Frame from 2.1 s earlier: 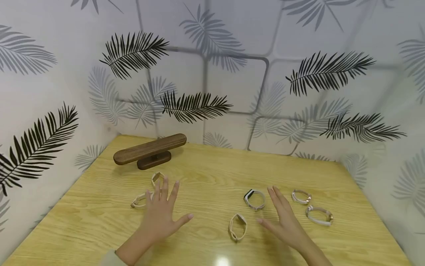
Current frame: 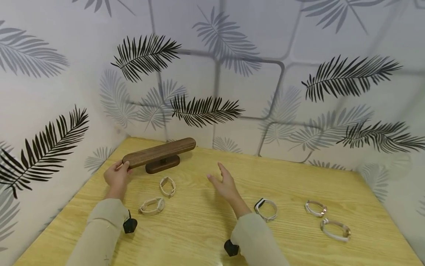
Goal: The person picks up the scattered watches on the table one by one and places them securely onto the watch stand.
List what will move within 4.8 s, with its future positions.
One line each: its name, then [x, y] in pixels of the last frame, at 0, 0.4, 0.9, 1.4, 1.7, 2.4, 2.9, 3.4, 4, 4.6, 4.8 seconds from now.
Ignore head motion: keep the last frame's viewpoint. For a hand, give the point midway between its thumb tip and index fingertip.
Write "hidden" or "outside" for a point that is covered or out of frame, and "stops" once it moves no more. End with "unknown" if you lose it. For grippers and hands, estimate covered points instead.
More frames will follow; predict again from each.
dark wooden watch stand: [159, 153] [167, 157] [185, 164] [186, 164] [189, 165] [202, 168] [214, 170] [232, 174] [247, 180] [249, 184] [249, 184]
left hand: [133, 159] [139, 158] [154, 159] [156, 159] [159, 159] [171, 162] [183, 163] [200, 166] [214, 170] [215, 172] [214, 173]
right hand: [214, 165] [215, 165] [221, 164] [223, 165] [227, 164] [239, 166] [250, 169] [268, 174] [283, 182] [286, 186] [286, 186]

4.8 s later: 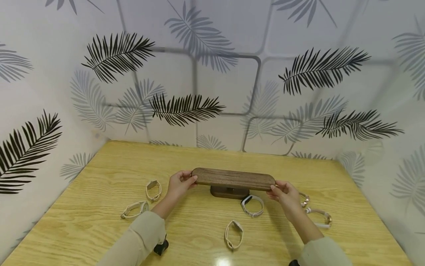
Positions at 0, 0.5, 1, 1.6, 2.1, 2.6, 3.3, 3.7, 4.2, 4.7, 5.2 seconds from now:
cream watch with round white dial: [135, 210] [135, 210] [135, 210] [135, 210] [135, 210] [140, 211] [142, 210] [146, 207] [165, 197] [176, 182] [187, 175]
left hand: [198, 172] [197, 173] [187, 168] [163, 168] [154, 184] [155, 196] [154, 205] [157, 202] [174, 192] [182, 178] [193, 172]
right hand: [269, 180] [269, 182] [265, 175] [258, 179] stops

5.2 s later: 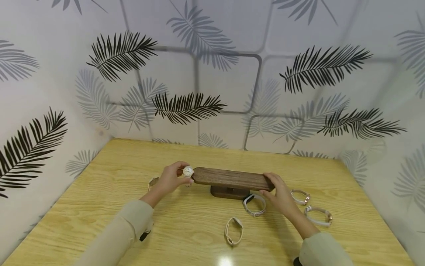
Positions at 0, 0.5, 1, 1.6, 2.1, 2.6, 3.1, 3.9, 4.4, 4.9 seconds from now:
cream watch with round white dial: [188, 172] [191, 173] [193, 173] [193, 174] [195, 176] stops
left hand: [194, 170] [198, 171] [200, 171] [200, 172] stops

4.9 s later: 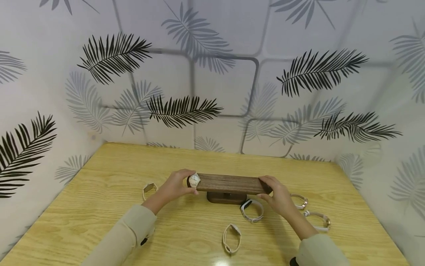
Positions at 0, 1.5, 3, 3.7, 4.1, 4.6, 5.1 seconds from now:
cream watch with round white dial: [194, 181] [198, 181] [212, 181] [218, 182] [220, 181] stops
left hand: [200, 178] [203, 178] [216, 179] [222, 179] [224, 180] [225, 179] [216, 174]

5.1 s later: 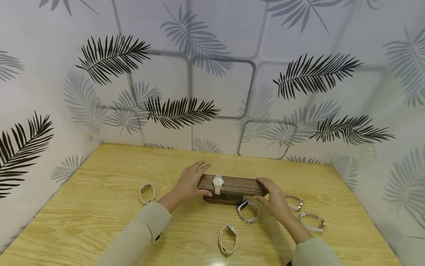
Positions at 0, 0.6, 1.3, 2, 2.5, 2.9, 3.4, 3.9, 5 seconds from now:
cream watch with round white dial: [228, 239] [228, 239] [228, 239] [228, 239] [227, 239] [226, 239] [234, 230] [242, 228] [276, 194]
left hand: [213, 175] [204, 177] stops
right hand: [253, 183] [252, 183] [252, 181] [234, 223] [228, 227] [228, 230] [235, 221] [240, 219] [269, 189]

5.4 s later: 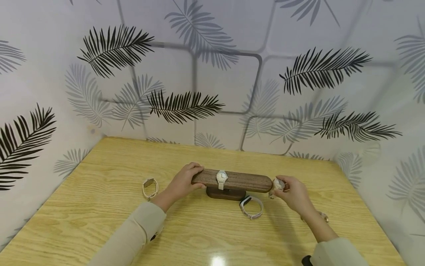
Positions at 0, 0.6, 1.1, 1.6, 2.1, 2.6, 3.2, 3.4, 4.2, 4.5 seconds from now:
cream watch with round white dial: [277, 185] [272, 185] [271, 186] [271, 185] [270, 184] [267, 184] [263, 183] stops
right hand: [271, 180] [267, 179] [267, 181] [266, 181] [265, 180] [262, 180] stops

